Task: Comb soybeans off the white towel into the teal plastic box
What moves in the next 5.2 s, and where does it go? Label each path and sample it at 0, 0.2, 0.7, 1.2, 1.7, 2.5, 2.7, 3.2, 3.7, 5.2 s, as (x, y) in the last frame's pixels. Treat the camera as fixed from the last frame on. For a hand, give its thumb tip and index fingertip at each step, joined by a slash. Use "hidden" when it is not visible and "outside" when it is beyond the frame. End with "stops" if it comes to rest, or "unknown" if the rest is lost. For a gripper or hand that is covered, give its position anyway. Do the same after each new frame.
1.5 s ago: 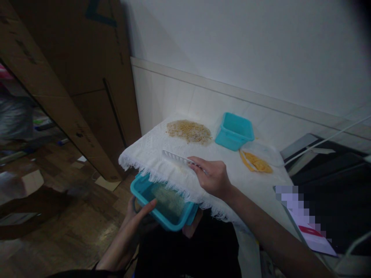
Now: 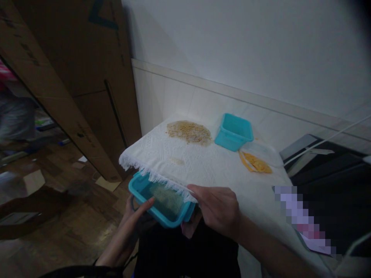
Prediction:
white plastic comb scraper: (174, 185) (177, 185) (174, 150) (169, 172) (197, 182) (190, 171) (181, 183) (177, 168) (166, 181) (237, 202)
teal plastic box with rice: (163, 201) (162, 200) (161, 199) (160, 199) (161, 200) (159, 198) (159, 198) (157, 197) (156, 197) hidden
left hand: (158, 197)/(139, 189) (156, 197)/(138, 189) (155, 196)/(137, 189) (153, 195)/(136, 188) (155, 197)/(136, 190) (154, 195)/(136, 188) (153, 195)/(135, 188) (151, 194)/(134, 187) (150, 194)/(132, 188) unknown
right hand: (200, 196)/(185, 190) (200, 193)/(188, 188) (187, 153)/(180, 150) (186, 181)/(175, 174) (216, 191)/(206, 186) (208, 177)/(200, 174) (205, 194)/(192, 189) (194, 172)/(180, 166) (188, 190)/(172, 185) (261, 194)/(253, 193)

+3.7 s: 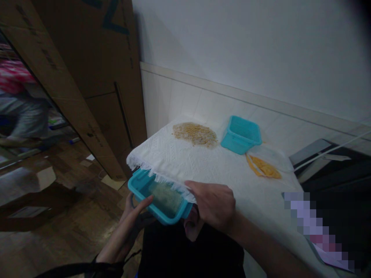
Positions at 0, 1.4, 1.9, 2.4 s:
white plastic comb scraper: (174, 181) (245, 207) (346, 265) outside
teal plastic box with rice: (161, 198) hidden hidden (279, 188)
right hand: (196, 192)/(180, 186) (271, 200)/(261, 197) (308, 206)/(297, 231) (323, 197)/(291, 197)

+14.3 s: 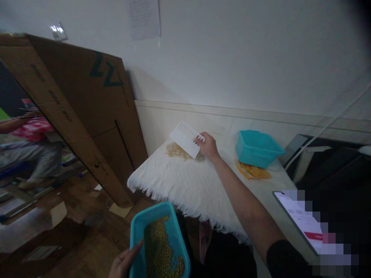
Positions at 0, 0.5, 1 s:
white plastic comb scraper: (186, 139) (186, 148) (183, 149)
teal plastic box with soybeans: hidden (175, 240) (168, 237)
right hand: (196, 139)/(196, 139) (193, 146)/(191, 144) (191, 148)/(188, 146)

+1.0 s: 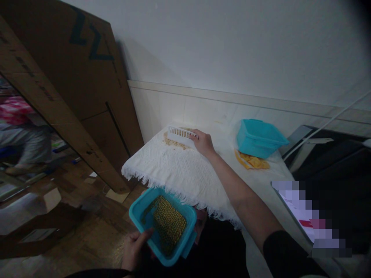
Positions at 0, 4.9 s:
white plastic comb scraper: (181, 137) (183, 145)
left hand: (155, 225)/(152, 251) (149, 210)/(144, 201)
right hand: (190, 136)/(187, 134) (194, 148)/(191, 146)

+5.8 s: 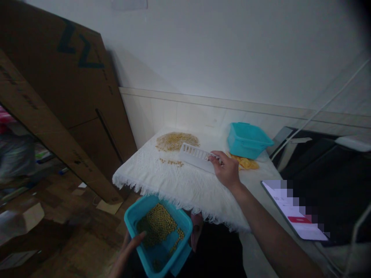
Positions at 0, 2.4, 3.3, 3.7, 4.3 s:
white plastic comb scraper: (197, 158) (187, 170) (180, 199) (190, 170) (196, 158)
small cluster of soybeans: (172, 163) (176, 175) (170, 165) stops
right hand: (210, 155)/(207, 155) (201, 168)/(198, 166) (199, 196)/(193, 197) (206, 167)/(203, 167) (208, 155)/(205, 154)

